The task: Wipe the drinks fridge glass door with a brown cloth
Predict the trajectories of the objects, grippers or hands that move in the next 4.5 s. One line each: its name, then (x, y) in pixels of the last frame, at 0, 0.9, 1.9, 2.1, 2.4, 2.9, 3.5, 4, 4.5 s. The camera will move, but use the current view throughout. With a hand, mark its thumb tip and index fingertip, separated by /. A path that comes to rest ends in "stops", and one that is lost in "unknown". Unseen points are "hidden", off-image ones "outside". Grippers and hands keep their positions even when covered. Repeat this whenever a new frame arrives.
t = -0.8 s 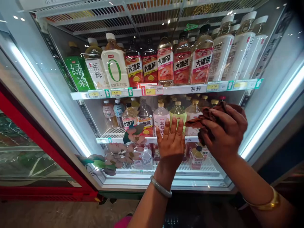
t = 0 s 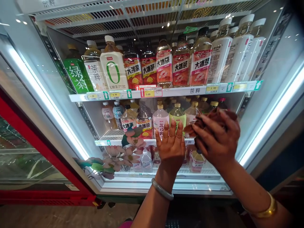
brown cloth: (209, 127) (219, 137) (254, 84) (281, 83) outside outside (242, 5) (205, 43) (179, 39)
left hand: (180, 137)/(181, 124) (184, 139)/(184, 126) (214, 93)/(229, 58) (212, 93)/(231, 57) (224, 38)/outside (199, 46)/outside (160, 42)/outside (152, 59)/(146, 11) (143, 64)/(137, 21)
right hand: (197, 135)/(195, 128) (210, 138)/(208, 136) (236, 91)/(236, 83) (262, 83)/(261, 75) outside outside (221, 6)/outside (188, 56)/(177, 52) (163, 50)/(153, 45)

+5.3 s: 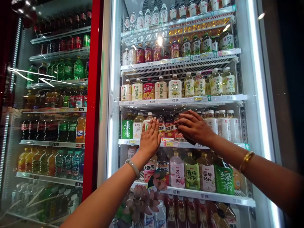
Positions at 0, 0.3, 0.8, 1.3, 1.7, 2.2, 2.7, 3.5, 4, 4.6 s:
brown cloth: (189, 129) (171, 123) (174, 123) (183, 132) (173, 139) (168, 140) (171, 141) (175, 172) (174, 165) (177, 168)
left hand: (160, 133)/(159, 120) (160, 133)/(158, 121) (160, 134)/(158, 122) (157, 138)/(158, 126) (157, 138)/(157, 126) (156, 143)/(157, 132) (159, 153)/(156, 141) (161, 180)/(159, 167) (160, 183)/(159, 170) (161, 183)/(160, 169)
right hand: (181, 129)/(177, 127) (166, 123)/(164, 120) (168, 123)/(166, 121) (174, 133)/(171, 131) (169, 145)/(165, 143) (163, 144)/(160, 141) (165, 142)/(163, 139) (169, 179)/(165, 175) (166, 172)/(163, 168) (166, 175)/(166, 171)

